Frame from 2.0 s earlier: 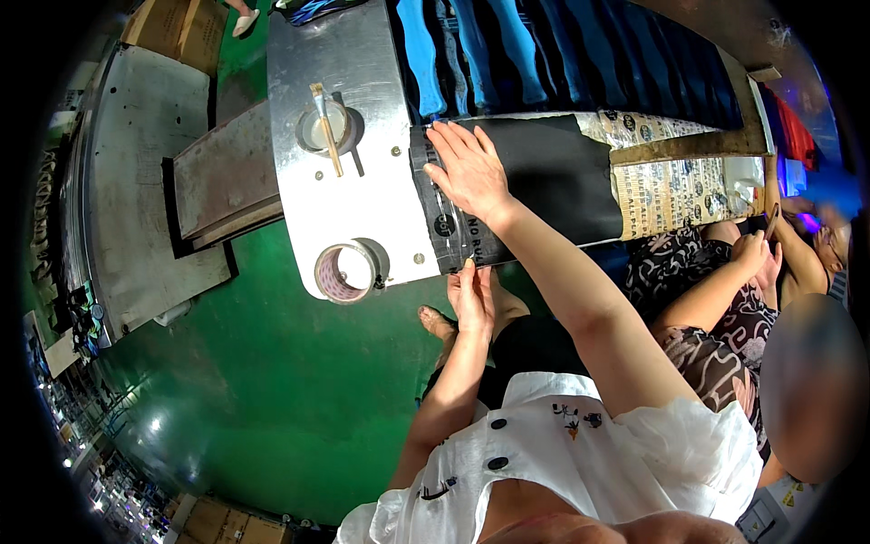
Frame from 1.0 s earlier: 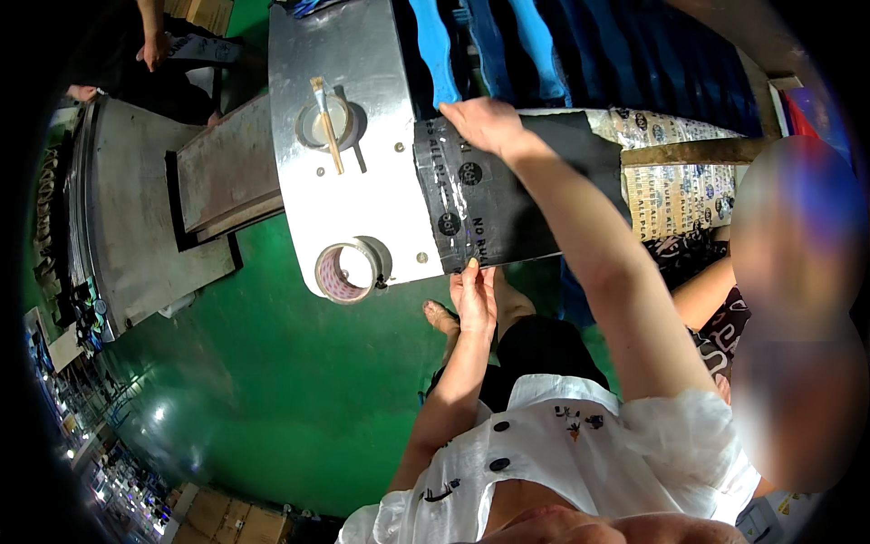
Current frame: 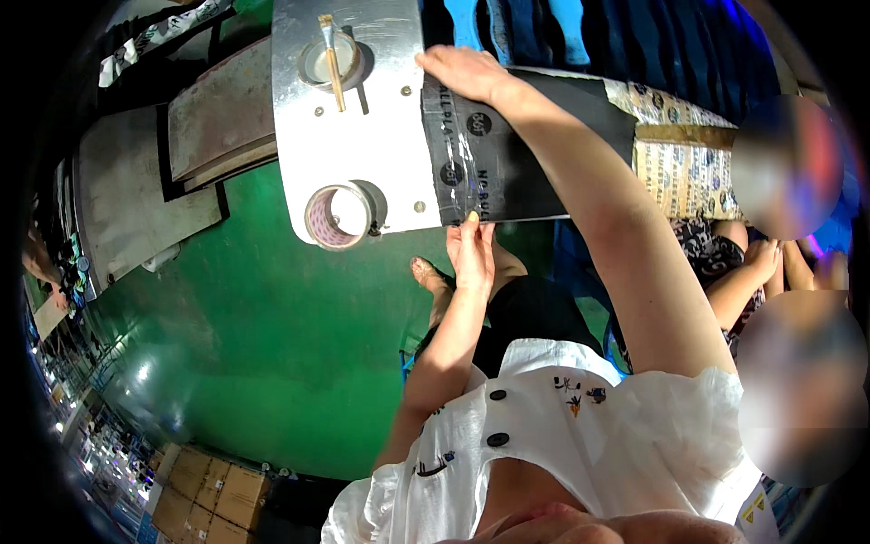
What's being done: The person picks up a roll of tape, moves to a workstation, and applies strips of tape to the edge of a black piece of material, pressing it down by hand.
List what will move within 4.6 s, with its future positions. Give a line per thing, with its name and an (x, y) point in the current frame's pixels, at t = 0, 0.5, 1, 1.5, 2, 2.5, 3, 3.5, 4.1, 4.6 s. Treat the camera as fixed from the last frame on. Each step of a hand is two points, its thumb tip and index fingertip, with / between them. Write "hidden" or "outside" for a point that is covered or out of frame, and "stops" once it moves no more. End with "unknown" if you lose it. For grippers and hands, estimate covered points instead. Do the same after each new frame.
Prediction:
red-handled thread snips: hidden hidden (755, 221) (730, 203) (576, 242) (485, 245) (478, 241) (478, 237) (487, 256) (473, 247)
left hand: (472, 216)/(468, 216) (458, 195)/(465, 195) (463, 196)/(470, 192) (473, 218)/(475, 204) (471, 221)/(457, 202) (477, 223)/(475, 220) (474, 227)/(471, 224) (475, 228)/(474, 225) (473, 237)/(474, 236) (473, 255)/(472, 255)
right hand: (422, 60)/(438, 57) (654, 232)/(646, 225) (709, 224)/(730, 229) (726, 205)/(728, 200) (570, 248)/(570, 252) (494, 240)/(492, 257) (483, 235)/(480, 245) (480, 229)/(476, 239) (496, 251)/(495, 261) (476, 243)/(477, 254)

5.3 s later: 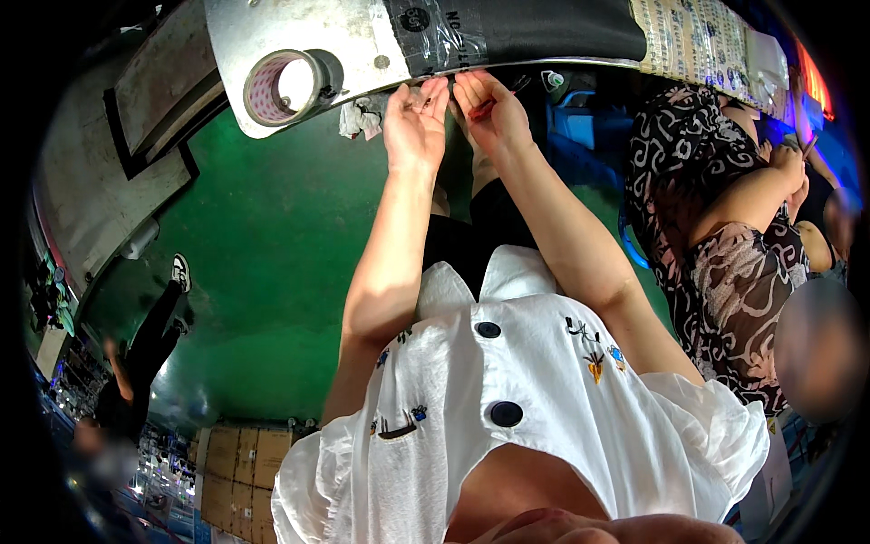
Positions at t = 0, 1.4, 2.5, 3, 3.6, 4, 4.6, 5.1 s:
red-handled thread snips: (478, 112) (474, 93) (478, 97) (509, 95) outside outside outside outside
left hand: (403, 89)/(422, 84) (381, 92)/(396, 80) (376, 92)/(388, 86) (364, 127)/(405, 120) (430, 119)/(433, 93) (448, 144)/(457, 126) (465, 138)/(472, 126) (304, 130)/(294, 100)
right hand: (486, 80)/(475, 68) (476, 70)/(474, 66) (472, 75)/(467, 62) (479, 110)/(469, 111) outside outside outside outside

